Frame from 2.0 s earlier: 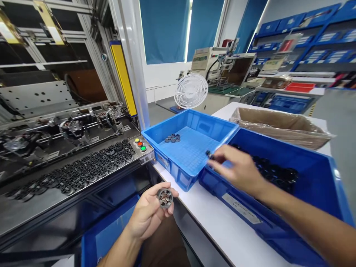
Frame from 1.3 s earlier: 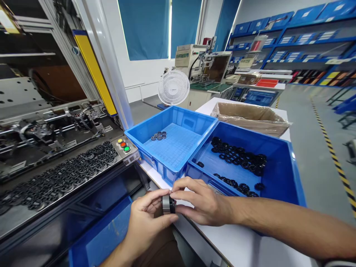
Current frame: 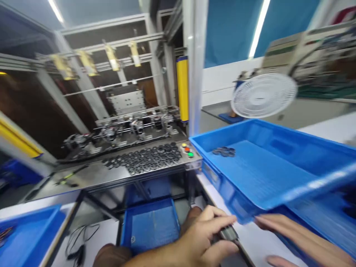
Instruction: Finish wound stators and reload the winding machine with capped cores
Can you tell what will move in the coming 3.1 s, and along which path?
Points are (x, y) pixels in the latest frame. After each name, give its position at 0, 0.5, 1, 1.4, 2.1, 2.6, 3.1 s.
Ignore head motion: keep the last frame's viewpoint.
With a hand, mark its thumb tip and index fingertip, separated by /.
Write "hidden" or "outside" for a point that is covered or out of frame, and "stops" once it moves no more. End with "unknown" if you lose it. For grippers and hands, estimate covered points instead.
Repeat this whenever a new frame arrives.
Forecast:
steel stator core: (228, 234) (117, 172) hidden hidden hidden hidden hidden
steel stator core: hidden hidden hidden (220, 149) (247, 146) (209, 198) (255, 243)
black plastic end cap: hidden hidden hidden hidden (308, 214) (285, 195) (277, 257)
left hand: (238, 247)/(238, 216) (117, 170)/(118, 169) (179, 140)/(179, 134) (226, 151)/(224, 148) (252, 151)/(252, 145) (201, 192)/(212, 184) (264, 263)/(258, 226)

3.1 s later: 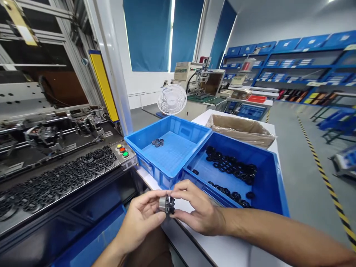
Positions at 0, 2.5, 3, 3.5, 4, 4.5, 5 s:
steel stator core: (164, 204) (134, 201) (135, 202) (128, 210) (130, 212) (130, 219) (129, 222)
black plastic end cap: (171, 205) (130, 204) (131, 202) (129, 207) (127, 213) (125, 219) (125, 223)
black plastic end cap: hidden hidden (161, 206) (144, 208) (146, 212) (137, 218) (136, 222)
left hand: (167, 215)/(166, 191) (137, 205)/(140, 192) (137, 208)/(143, 189) (125, 216)/(137, 193) (126, 217)/(139, 196) (140, 232)/(138, 201) (141, 237)/(140, 205)

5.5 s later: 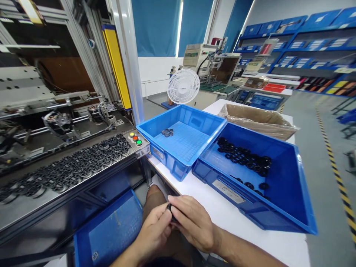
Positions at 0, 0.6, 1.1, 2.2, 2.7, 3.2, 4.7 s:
steel stator core: (170, 211) (199, 191) (157, 223) outside (14, 203) (30, 197) (30, 197)
black plastic end cap: (172, 212) (199, 190) (158, 223) outside (8, 202) (25, 194) hidden
left hand: (169, 206)/(183, 200) (172, 202)/(174, 194) (158, 241)/(159, 209) outside (3, 208)/(12, 202) outside outside
right hand: (179, 218)/(168, 208) (197, 207)/(198, 187) (154, 231)/(142, 223) outside unknown

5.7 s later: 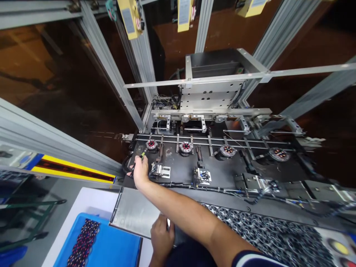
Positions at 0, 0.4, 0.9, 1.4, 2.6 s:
green-handled wire cutters: (142, 156) (143, 156) (173, 163) (180, 161) (233, 175)
left hand: (168, 219)/(170, 220) (168, 219)/(170, 218) (170, 218)/(170, 214) (174, 217)/(170, 211) (175, 218)/(172, 212)
right hand: (137, 155)/(139, 153) (136, 153)/(137, 153) (168, 167)/(166, 162) (179, 161)/(178, 157) (236, 171)/(228, 165)

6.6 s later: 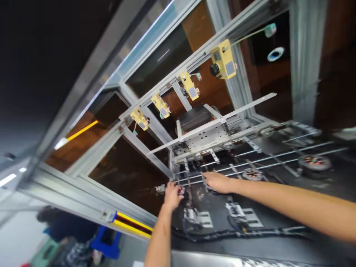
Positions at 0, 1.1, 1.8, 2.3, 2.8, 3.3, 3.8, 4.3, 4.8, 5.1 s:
red-wire wound stator: (181, 191) (175, 194) outside hidden hidden hidden hidden outside stops
red-wire wound stator: (208, 181) (207, 186) outside outside stops
copper-wire wound stator: (252, 174) (252, 174) (252, 174) (252, 174) (250, 181) (250, 181) (261, 206) (252, 244) outside outside
copper-wire wound stator: (314, 162) (314, 162) (314, 162) (314, 162) (308, 169) (309, 171) (311, 168) (312, 168) (310, 167) (282, 244)
left hand: (180, 192)/(178, 186) (180, 191)/(179, 186) outside outside/(187, 265) (255, 184)/(253, 176) (254, 183)/(252, 175) (269, 212)/(266, 209) (257, 254)/(236, 245) outside outside
right hand: (202, 187)/(200, 183) (203, 189)/(200, 184) outside (241, 245)/(232, 240) (303, 169)/(296, 163) (308, 172)/(299, 167) (304, 168)/(298, 164) (310, 172)/(306, 169) (304, 165)/(311, 165) (274, 234)/(270, 233)

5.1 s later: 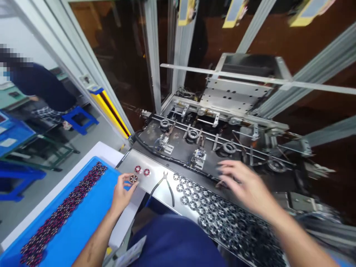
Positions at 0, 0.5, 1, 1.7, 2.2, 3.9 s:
steel stator core: (184, 200) (183, 201) (183, 203) (163, 197) (168, 198) (165, 124)
copper-wire wound stator: (221, 180) (146, 180) stops
left hand: (138, 180)/(132, 175) (134, 179)/(131, 173) (139, 189)/(133, 179) (156, 191)/(165, 179) (167, 204)/(166, 189) unknown
right hand: (223, 175)/(220, 174) (156, 186)/(155, 183) (182, 207)/(180, 205) (162, 210)/(159, 194) (173, 207)/(166, 198) (162, 126)/(163, 124)

